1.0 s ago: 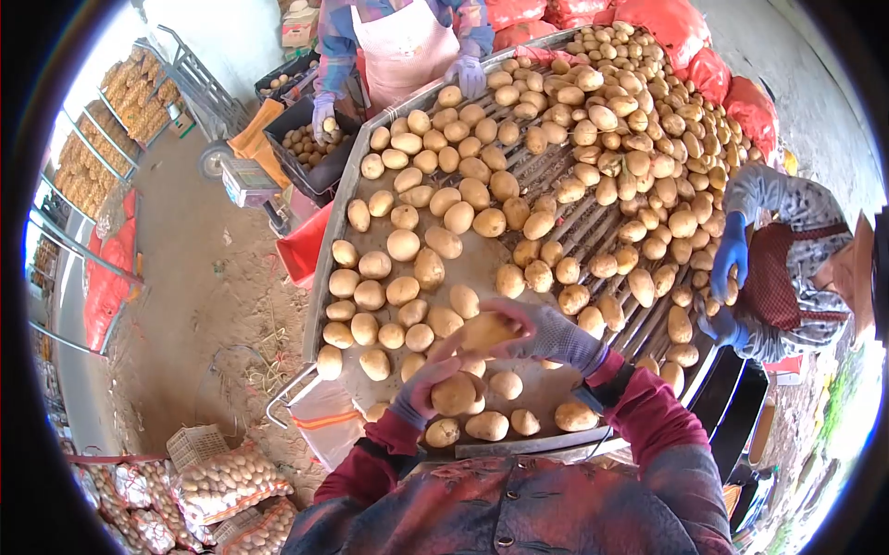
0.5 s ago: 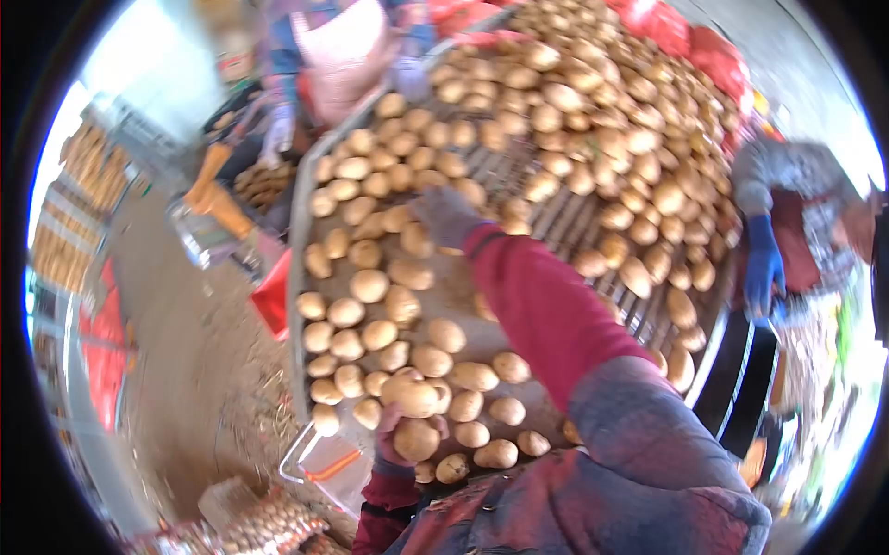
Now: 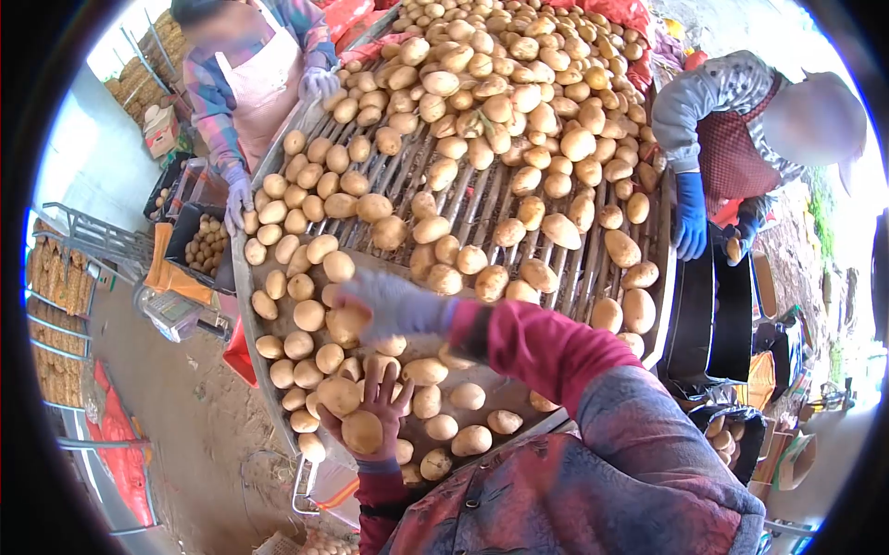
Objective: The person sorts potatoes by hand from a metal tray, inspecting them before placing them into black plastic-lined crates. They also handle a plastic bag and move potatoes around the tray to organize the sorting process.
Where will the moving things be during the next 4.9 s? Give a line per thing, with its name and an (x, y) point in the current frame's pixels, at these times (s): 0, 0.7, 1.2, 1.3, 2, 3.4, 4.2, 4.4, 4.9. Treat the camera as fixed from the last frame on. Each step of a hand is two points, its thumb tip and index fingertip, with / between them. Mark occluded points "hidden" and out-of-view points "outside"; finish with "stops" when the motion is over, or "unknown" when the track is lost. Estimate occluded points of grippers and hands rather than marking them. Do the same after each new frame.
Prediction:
round potato: (363, 432) (414, 445) (409, 452) (407, 454) (525, 472) hidden hidden hidden hidden
oval potato: (338, 397) (395, 404) (392, 409) (391, 410) (546, 429) hidden hidden hidden hidden
oval potato: (347, 322) (441, 408) (434, 415) (434, 418) (564, 452) hidden hidden hidden hidden
large oblong potato: (561, 230) (561, 230) (603, 262) (602, 258) (648, 427) (743, 465) (733, 434) (717, 427) (715, 420)
left hand: (319, 410)/(351, 368) (365, 408)/(412, 383) (361, 419)/(405, 394) (359, 424)/(397, 393) (528, 416)/(569, 402) (706, 425)/(704, 409) (583, 419)/(597, 389) (587, 421)/(599, 390) (597, 428)/(602, 398)
right hand: (361, 342)/(336, 303) (543, 248)/(549, 221) (593, 279)/(600, 248) (595, 279)/(600, 244) (681, 402)/(652, 401) (756, 462)/(752, 456) (716, 439)/(726, 434) (723, 426)/(724, 426) (718, 431)/(727, 420)

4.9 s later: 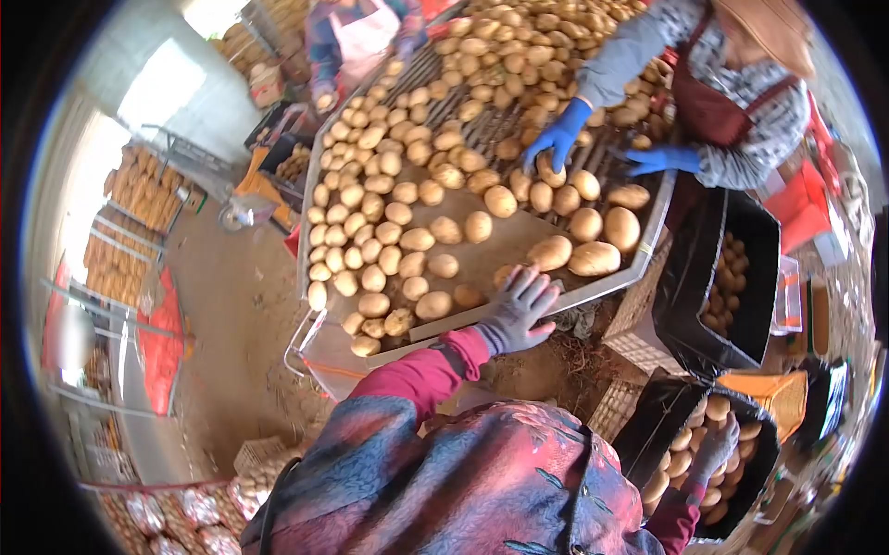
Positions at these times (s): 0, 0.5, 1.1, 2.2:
brown oblong potato: hidden (485, 233) (472, 204) (393, 258)
left hand: (552, 327)/(557, 287) (416, 323)/(398, 290) (486, 253)/(494, 221) (375, 236)/(399, 237)
right hand: (717, 423)/(730, 411) (529, 287)/(534, 258) (513, 284)/(514, 259) (509, 182)/(521, 155)

